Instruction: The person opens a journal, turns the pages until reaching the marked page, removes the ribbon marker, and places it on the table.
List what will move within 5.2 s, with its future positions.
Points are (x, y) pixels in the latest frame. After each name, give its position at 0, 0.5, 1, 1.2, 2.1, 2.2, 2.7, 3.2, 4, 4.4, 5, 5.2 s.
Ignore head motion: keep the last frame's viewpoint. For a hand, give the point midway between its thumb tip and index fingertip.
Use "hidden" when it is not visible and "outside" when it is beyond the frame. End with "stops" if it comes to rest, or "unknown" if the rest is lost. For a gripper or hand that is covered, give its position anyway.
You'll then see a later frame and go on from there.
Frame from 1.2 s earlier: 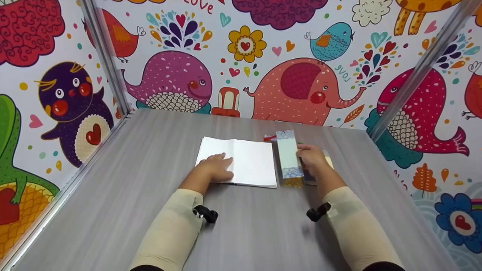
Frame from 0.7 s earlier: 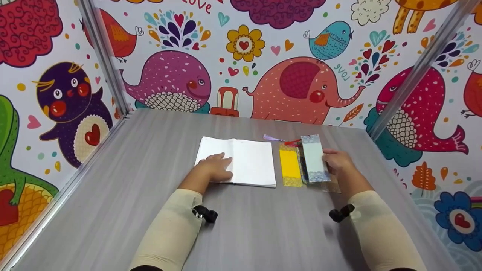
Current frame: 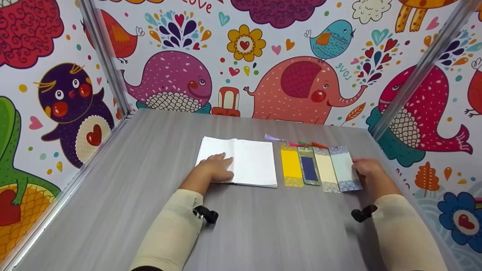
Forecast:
dark-covered journal with white pages: (238, 162) (238, 162) (238, 162) (238, 162) (238, 162) (238, 162) (238, 162) (238, 162) (237, 159) (240, 157) (248, 159) (250, 159)

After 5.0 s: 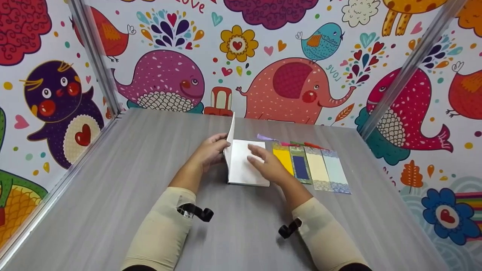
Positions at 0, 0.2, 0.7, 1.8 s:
left hand: (230, 143) (236, 143) (245, 146) (244, 166)
right hand: (246, 155) (248, 145) (255, 142) (251, 169)

